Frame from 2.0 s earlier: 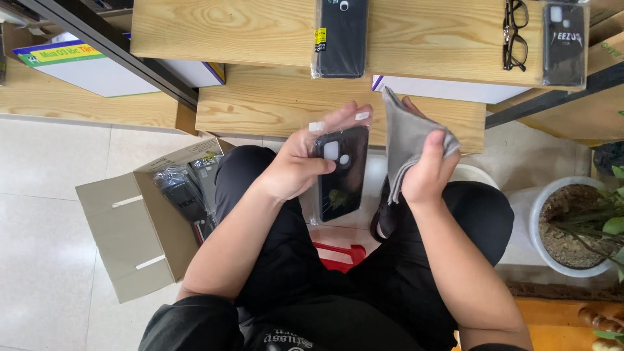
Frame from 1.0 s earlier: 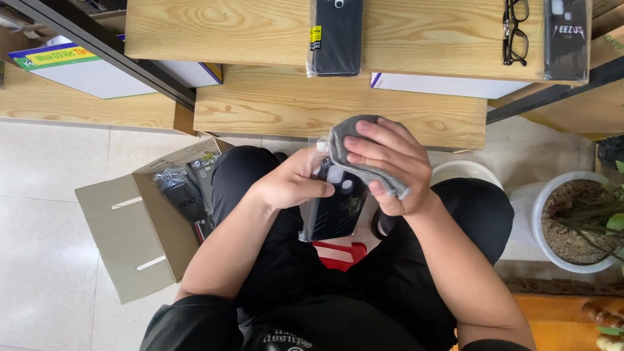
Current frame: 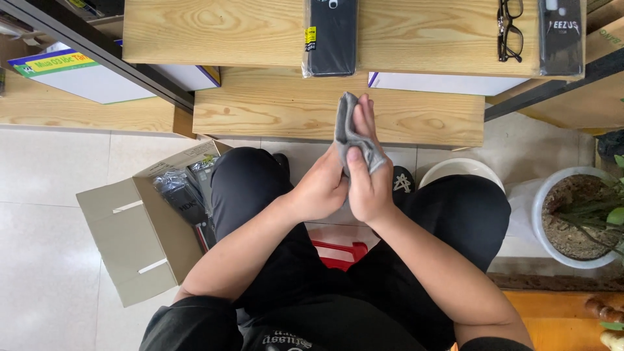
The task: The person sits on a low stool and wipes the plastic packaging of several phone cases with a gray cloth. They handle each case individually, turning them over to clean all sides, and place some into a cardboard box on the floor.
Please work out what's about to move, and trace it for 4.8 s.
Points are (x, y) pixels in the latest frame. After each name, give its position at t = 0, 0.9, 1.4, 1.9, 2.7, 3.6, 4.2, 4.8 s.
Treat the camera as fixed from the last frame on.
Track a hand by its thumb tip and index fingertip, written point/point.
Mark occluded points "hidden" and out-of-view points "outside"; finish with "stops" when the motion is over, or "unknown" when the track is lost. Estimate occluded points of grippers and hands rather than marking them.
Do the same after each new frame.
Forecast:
black phone case in clear plastic sleeve: hidden (333, 206) (338, 182) (291, 134) (357, 169) (342, 190) (317, 125) (345, 165)
gray cloth: (353, 135) (356, 132) (377, 118) (338, 182) (398, 138) (364, 125) (373, 145) (356, 148)
left hand: (346, 171)/(364, 124) (339, 181)/(359, 156) (337, 181)/(347, 106) (271, 88)/(271, 79) (348, 138)/(348, 131) (331, 133)/(365, 128) (301, 108)/(308, 88) (338, 147)/(347, 109)
right hand: (354, 147)/(357, 107) (348, 168)/(330, 136) (376, 119)/(363, 110) (336, 204)/(329, 158) (430, 125)/(392, 101) (342, 152)/(345, 106) (375, 185)/(365, 128) (359, 164)/(355, 114)

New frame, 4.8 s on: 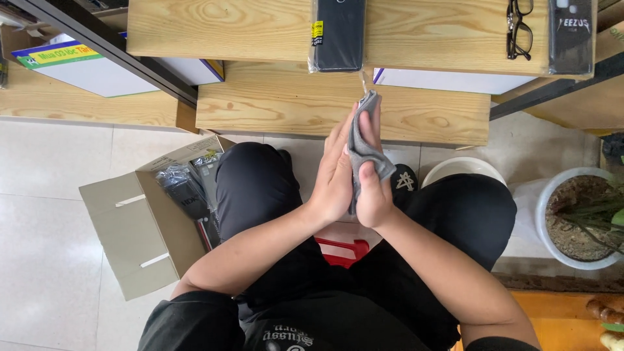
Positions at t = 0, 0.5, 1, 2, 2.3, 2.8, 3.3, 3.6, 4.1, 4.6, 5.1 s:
black phone case in clear plastic sleeve: (352, 161) (345, 133) (366, 107) (302, 95) (300, 94) (351, 134) (339, 120) (337, 120) (350, 170) hidden hidden
gray cloth: (365, 144) (410, 119) (347, 146) (430, 114) (399, 142) (386, 136) (412, 121) (370, 151) (396, 140) (355, 159) (357, 176)
left hand: (346, 143)/(356, 104) (333, 128)/(333, 95) (326, 118)/(369, 107) (293, 101)/(284, 73) (296, 100)/(281, 71) (359, 137)/(362, 128) (340, 126)/(340, 112) (344, 123)/(342, 118) (360, 143)/(364, 120) (361, 146)/(370, 147) (354, 166)/(369, 169)
right hand: (367, 160)/(364, 110) (428, 96)/(426, 82) (331, 166)/(330, 118) (489, 92)/(454, 80) (407, 153)/(405, 144) (369, 152)/(388, 103) (425, 120)/(424, 116) (362, 165)/(363, 118) (388, 142)/(377, 112) (336, 196)/(330, 149) (323, 218)/(317, 168)

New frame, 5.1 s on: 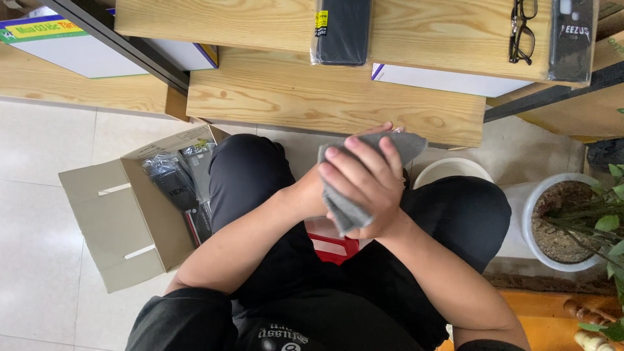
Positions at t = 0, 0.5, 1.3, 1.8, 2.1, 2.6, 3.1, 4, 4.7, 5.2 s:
black phone case in clear plastic sleeve: hidden hidden (359, 166) hidden hidden hidden hidden (349, 161) (351, 173) (353, 181)
gray cloth: (363, 175) (364, 175) (431, 129) (369, 165) (371, 168) (364, 164) (380, 152) (393, 137) (352, 166) (402, 139)
left hand: (357, 164)/(373, 168) (365, 179)/(382, 169) (364, 144)/(374, 110) (366, 156)/(387, 133) (369, 164)/(386, 144) (369, 159)/(382, 126) (366, 179)/(379, 145) (354, 149)/(355, 102) (358, 160)/(361, 102) (357, 165)/(371, 111)
right hand: (325, 218)/(320, 166) (330, 213)/(322, 162) (427, 138)/(423, 88) (353, 200)/(339, 155) (348, 205)/(339, 160) (346, 197)/(335, 156) (379, 170)/(384, 122) (404, 137)/(394, 94) (358, 212)/(329, 159) (415, 126)/(399, 102)

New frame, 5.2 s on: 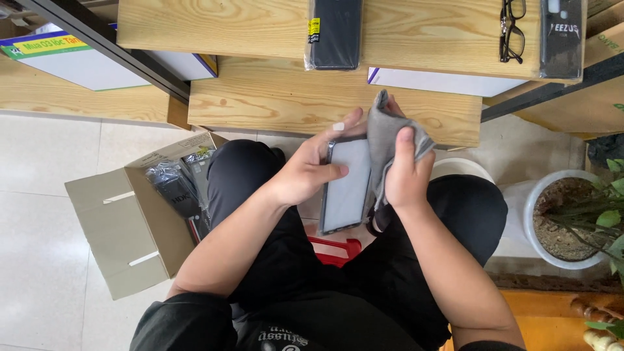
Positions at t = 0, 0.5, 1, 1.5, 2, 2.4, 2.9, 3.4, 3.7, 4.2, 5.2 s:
black phone case in clear plastic sleeve: (346, 182) (339, 184) (322, 125) (303, 109) (345, 180) (318, 118) (337, 141) (306, 127) (290, 119) (292, 117) (276, 108)
gray cloth: (392, 139) (357, 137) (326, 161) (307, 181) (365, 126) (402, 120) (414, 125) (387, 128) (361, 143) (362, 152) (350, 158)
left hand: (350, 166)/(361, 113) (333, 130)/(357, 118) (293, 89)/(340, 91) (271, 86)/(315, 95) (349, 138)/(370, 123) (308, 119)/(305, 86) (383, 148)/(360, 143) (361, 133)/(344, 120) (333, 126)/(327, 116) (340, 121)/(333, 115) (316, 114)/(310, 109)
right hand: (404, 126)/(389, 104) (339, 162)/(343, 114) (318, 198)/(301, 155) (291, 220)/(281, 177) (359, 135)/(367, 86) (422, 97)/(418, 102) (432, 126)/(418, 103) (370, 152)/(387, 104) (345, 170)/(366, 122) (360, 163)/(364, 119) (353, 169)/(357, 126)

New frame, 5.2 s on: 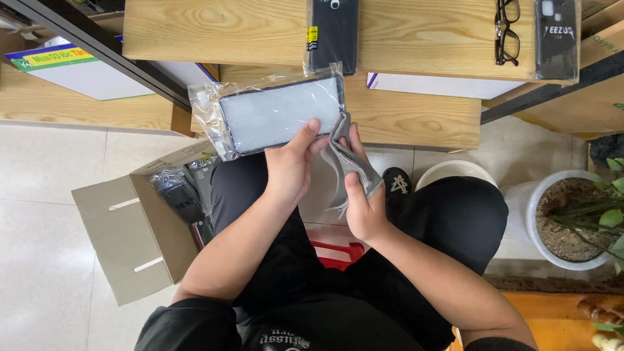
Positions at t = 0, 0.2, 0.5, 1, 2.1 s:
black phone case in clear plastic sleeve: (277, 115) (273, 112) (321, 137) (295, 101) (335, 108)
gray cloth: (349, 162) (363, 157) (392, 145) (368, 163) (328, 172)
left hand: (315, 120)/(310, 115) (312, 112)/(308, 111) (358, 151)/(355, 148) (309, 112)/(301, 99) (290, 114)/(330, 104)
right hand: (352, 172)/(356, 131) (383, 165)/(387, 141) (394, 148)/(396, 110) (375, 165)/(358, 130) (301, 201)/(300, 159)

